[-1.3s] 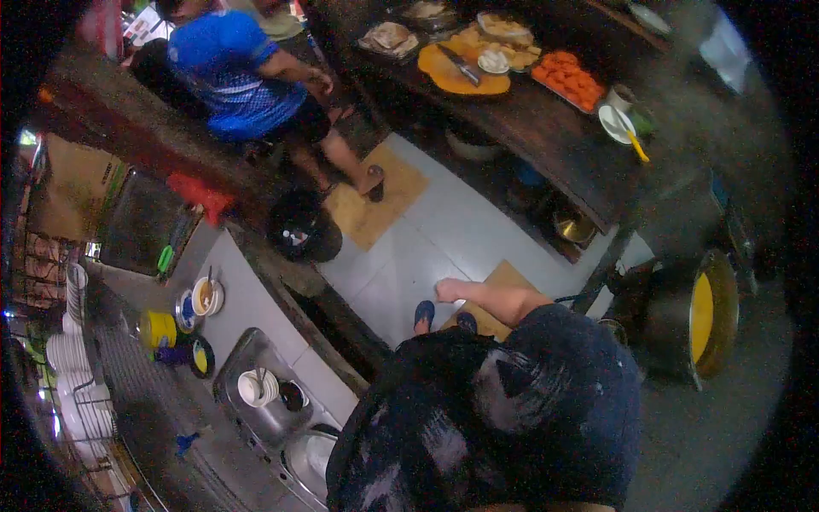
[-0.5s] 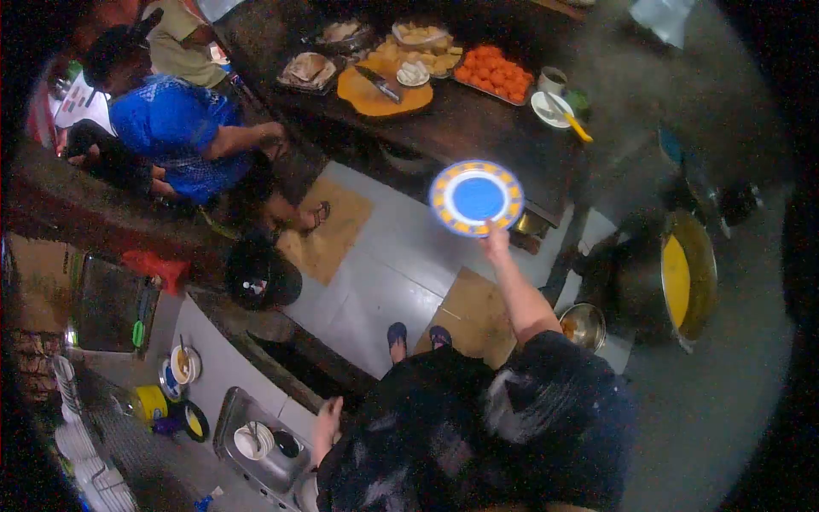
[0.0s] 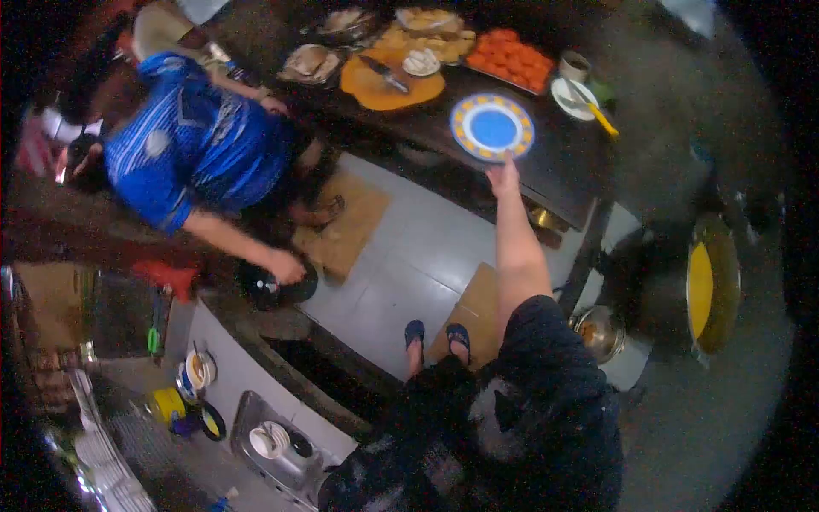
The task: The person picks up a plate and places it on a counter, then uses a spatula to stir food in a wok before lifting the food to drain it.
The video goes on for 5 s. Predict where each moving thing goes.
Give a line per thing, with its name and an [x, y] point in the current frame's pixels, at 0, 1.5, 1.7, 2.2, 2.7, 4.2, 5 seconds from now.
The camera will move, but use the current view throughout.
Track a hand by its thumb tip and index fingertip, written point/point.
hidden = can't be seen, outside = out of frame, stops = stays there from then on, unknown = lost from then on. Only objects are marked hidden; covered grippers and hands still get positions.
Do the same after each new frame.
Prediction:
blue plate with yellow patterned rim: [491, 127] [466, 187] [466, 187] [466, 187] [466, 187] hidden hidden
wire skimmer spatula with wooden handle: hidden [546, 456] [543, 460] [551, 479] [529, 491] [532, 498] [547, 497]
batch of fried food pieces: hidden [573, 440] [571, 444] [567, 444] [550, 466] [549, 461] [561, 456]
left hand: [355, 448]/[350, 450] [397, 440]/[403, 436] [390, 441]/[398, 435] [395, 434]/[405, 425] [392, 447]/[405, 440] [397, 442]/[403, 436] [399, 447]/[407, 438]
right hand: [504, 149]/[500, 156] [490, 453]/[489, 454] [490, 455]/[492, 457] [518, 476]/[526, 477] [491, 495]/[502, 494] [499, 499]/[506, 499] [526, 495]/[524, 501]

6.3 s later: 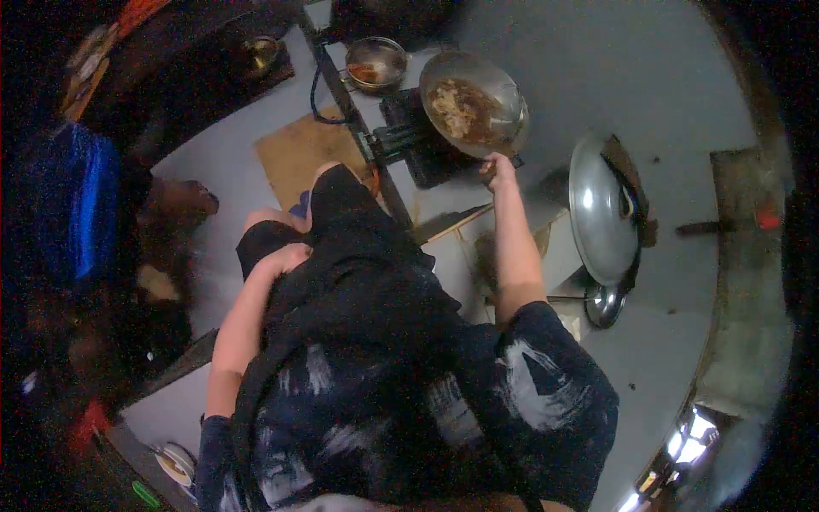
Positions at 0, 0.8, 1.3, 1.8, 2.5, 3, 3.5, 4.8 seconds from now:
wire skimmer spatula with wooden handle: [509, 132] [469, 123] [506, 143] [471, 111] [494, 139] [480, 128] [473, 128] [465, 116]
batch of fried food pieces: [452, 109] [441, 107] [445, 109] [445, 107] [449, 111] [451, 106] [441, 108] [476, 94]
right hand: [487, 151]/[491, 155] [456, 171]/[461, 168] [482, 167]/[484, 170] [458, 147]/[464, 151] [472, 170]/[480, 166] [476, 149]/[480, 153] [461, 171]/[465, 166] [454, 126]/[451, 130]

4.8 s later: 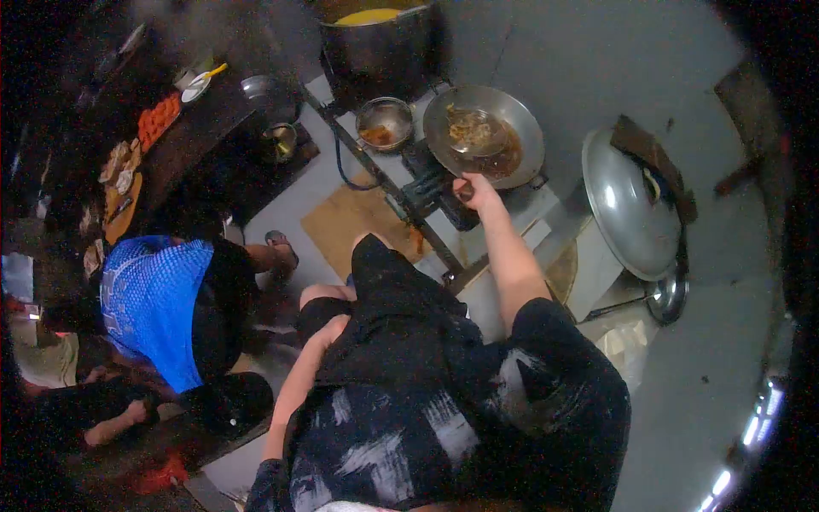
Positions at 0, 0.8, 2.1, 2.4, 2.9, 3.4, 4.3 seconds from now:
wire skimmer spatula with wooden handle: [470, 156] [471, 158] [463, 178] [464, 180] [465, 177] [459, 177] [466, 182]
batch of fried food pieces: [472, 132] [480, 133] [466, 149] stops
right hand: [462, 169]/[461, 173] [455, 171]/[454, 173] [453, 184]/[449, 193] [457, 188]/[450, 197] [456, 187]/[453, 197] [451, 188]/[449, 197] [455, 191]/[455, 202]

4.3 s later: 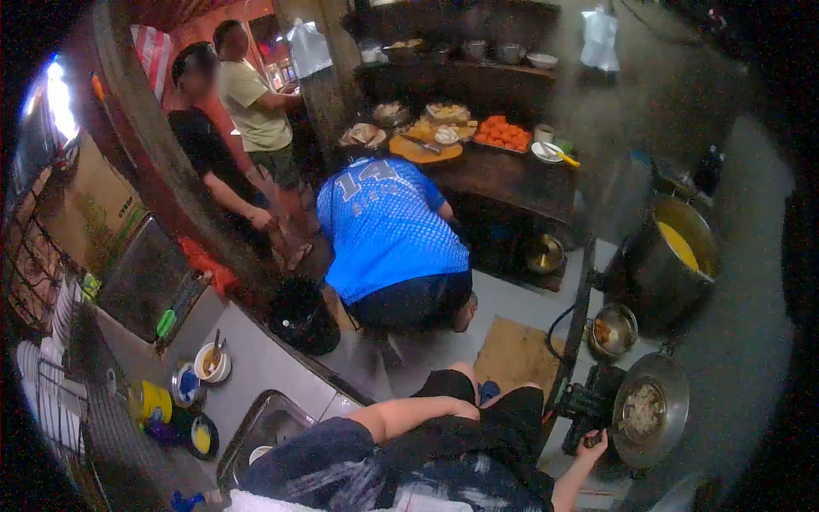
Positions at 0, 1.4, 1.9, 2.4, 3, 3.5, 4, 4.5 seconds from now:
wire skimmer spatula with wooden handle: [617, 426] [624, 414] [640, 412] [634, 417] stops
batch of fried food pieces: [642, 410] [647, 396] [662, 398] stops
left hand: [469, 427]/[468, 423] [478, 418]/[475, 414] [497, 422]/[495, 419] stops
right hand: [606, 424]/[599, 430] [612, 415]/[606, 418] [623, 418]/[619, 420] [601, 395]/[608, 392] [541, 398]/[543, 398] stops

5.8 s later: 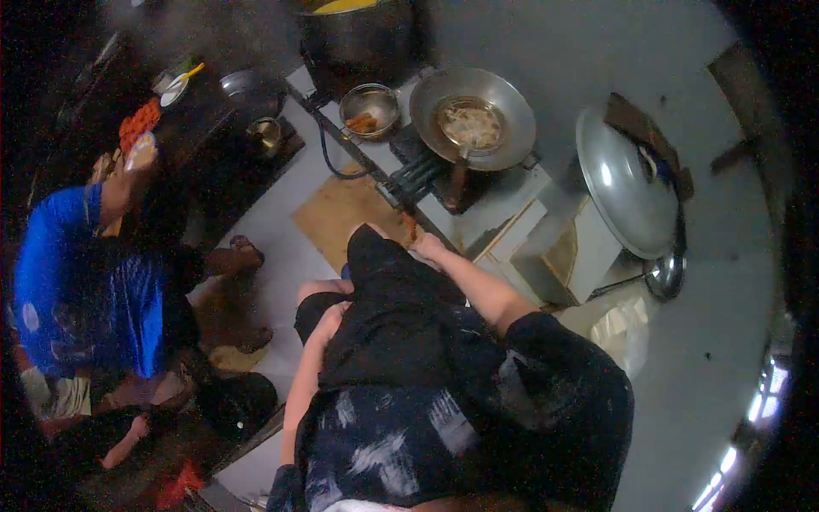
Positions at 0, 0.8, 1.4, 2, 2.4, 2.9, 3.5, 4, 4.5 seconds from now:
left hand: [350, 308]/[357, 305] [309, 412]/[309, 358] [311, 413]/[310, 356] [310, 407]/[310, 355] stops
right hand: [409, 236]/[415, 238] [350, 275]/[348, 265] [383, 209]/[384, 210] [367, 266]/[382, 222] [355, 234]/[373, 202] [360, 249]/[375, 205] [364, 253]/[371, 206] [373, 267]/[372, 255] [375, 262]/[375, 251]

